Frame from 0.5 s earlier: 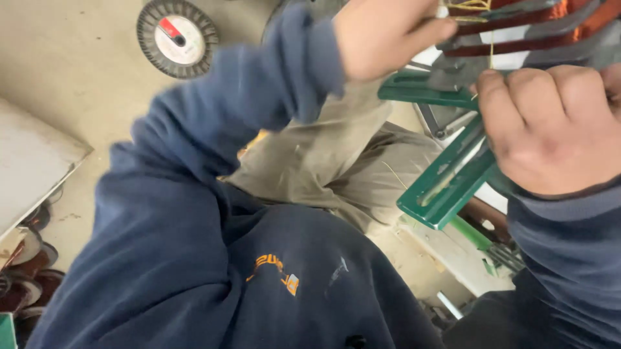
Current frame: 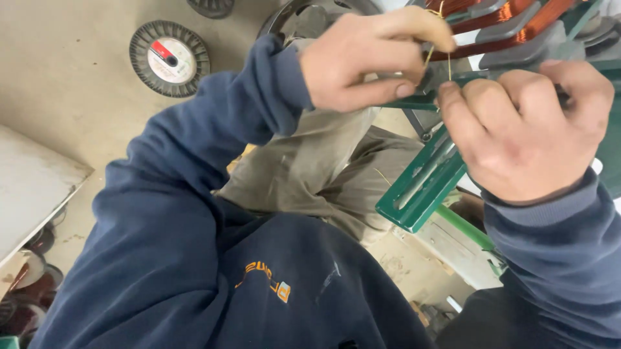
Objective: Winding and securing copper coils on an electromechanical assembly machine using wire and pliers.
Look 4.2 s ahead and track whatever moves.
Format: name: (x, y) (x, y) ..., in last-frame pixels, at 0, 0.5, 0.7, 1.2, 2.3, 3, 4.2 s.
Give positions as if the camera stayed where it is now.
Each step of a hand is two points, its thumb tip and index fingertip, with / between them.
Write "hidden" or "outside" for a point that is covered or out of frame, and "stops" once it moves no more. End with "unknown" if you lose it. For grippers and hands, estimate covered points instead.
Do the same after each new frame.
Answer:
yellow tie wire: (448, 64) (439, 52) (430, 66) (441, 56) (444, 55) (438, 57) (445, 60)
left hand: (409, 81)/(402, 75) (412, 88)/(432, 72) (411, 84)/(426, 72) (418, 84)/(431, 75) (416, 84)/(426, 71) (414, 66)/(422, 55) (417, 43)/(415, 37)
right hand: (464, 110)/(451, 84) (435, 102)/(424, 88) (478, 96)/(460, 76) (474, 98)/(462, 77) (473, 97)/(478, 108) (500, 116)/(503, 88) (475, 133)/(484, 130)

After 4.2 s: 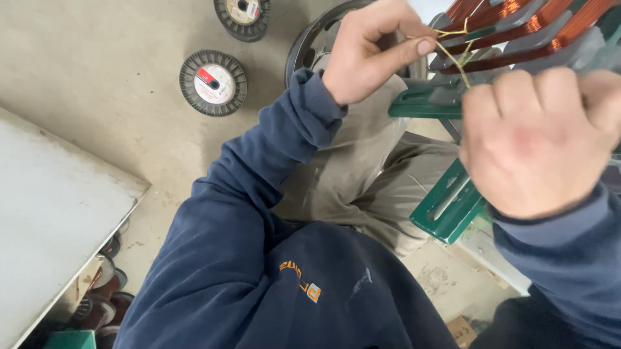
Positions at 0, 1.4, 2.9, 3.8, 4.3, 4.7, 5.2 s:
yellow tie wire: (459, 64) hidden (501, 81) (489, 73) (497, 75) (505, 78) (522, 73)
left hand: (431, 48)/(429, 43) (457, 73)/(457, 63) (461, 88)/(474, 77) (449, 86)/(455, 74) (450, 91)/(462, 84) (447, 101)/(468, 100) (435, 80)/(457, 79)
right hand: (492, 135)/(499, 132) (468, 114)/(472, 110) (509, 133)/(506, 114) (511, 107)/(517, 119) (505, 112)/(516, 128) (512, 119)/(523, 133) (515, 119)/(539, 111)

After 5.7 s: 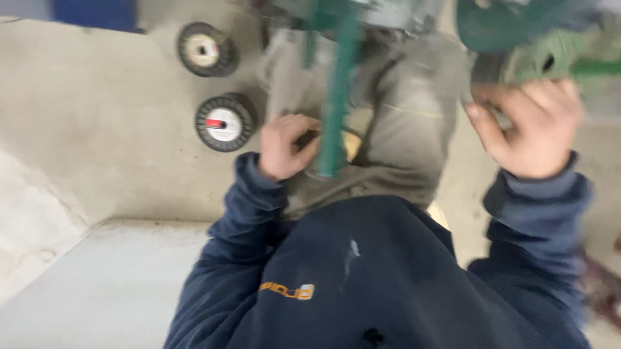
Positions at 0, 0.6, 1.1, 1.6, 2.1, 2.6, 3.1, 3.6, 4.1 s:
yellow tie wire: (412, 111) (439, 104) (366, 74) (237, 21) outside outside (302, 2) outside hidden
left hand: (317, 140)/(316, 128) (424, 110)/(427, 93) (277, 78)/(279, 75) outside outside outside/(252, 9) (285, 11)/(288, 10) (287, 20)/(292, 14) (295, 30)/(300, 21)
right hand: (472, 110)/(481, 101) (420, 117)/(428, 115) (337, 120)/(334, 90) (287, 57)/outside outside/(276, 10) outside (306, 38)/(309, 25) (303, 191)/(285, 180) (333, 9)/outside

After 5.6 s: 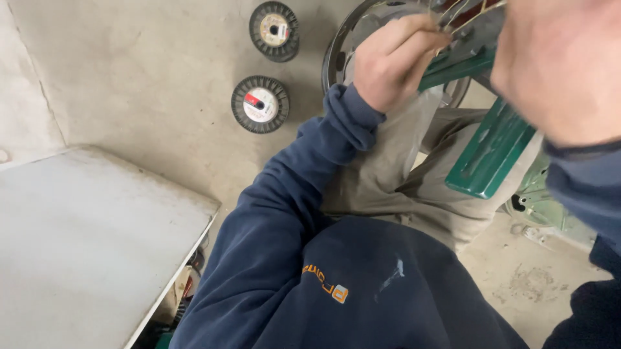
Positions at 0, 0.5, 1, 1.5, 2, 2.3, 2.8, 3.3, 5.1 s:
yellow tie wire: (475, 14) (480, 16) (485, 19) (490, 23) (475, 20) (466, 25) (466, 30) (465, 34) (490, 23)
left hand: (435, 49)/(446, 37) (439, 68)/(450, 56) unknown
right hand: (543, 41)/(543, 35) (559, 30)/(552, 26) (553, 39)/(554, 41) (493, 68)/(500, 63) (509, 52)/(489, 25) (501, 46)/(507, 53) (501, 37)/(490, 43) (488, 61)/(493, 65) (571, 55)/(598, 49)

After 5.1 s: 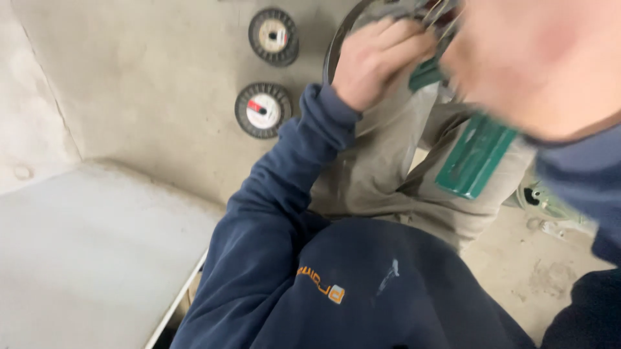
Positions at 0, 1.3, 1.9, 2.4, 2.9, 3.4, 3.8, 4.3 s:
yellow tie wire: hidden outside outside outside (379, 4) (384, 9) (380, 8) (383, 4)
yellow tie wire: (447, 29) outside outside outside (388, 11) (395, 17) (389, 17) (391, 12)
black-handled pliers: hidden hidden hidden outside (409, 195) (413, 207) (424, 224) (387, 59)
left hand: (423, 56)/(434, 44) (342, 17)/(347, 5) (394, 12)/outside (376, 20)/(386, 13) (351, 33)/(368, 44) (356, 39)/(374, 51) (353, 33)/(371, 49) (354, 31)/(373, 44)
right hand: (520, 56)/(543, 49) (502, 119)/(500, 117) (606, 19)/outside outside (429, 173)/(394, 169) (407, 223)/(404, 204) (421, 239)/(395, 234) (353, 78)/(363, 81)

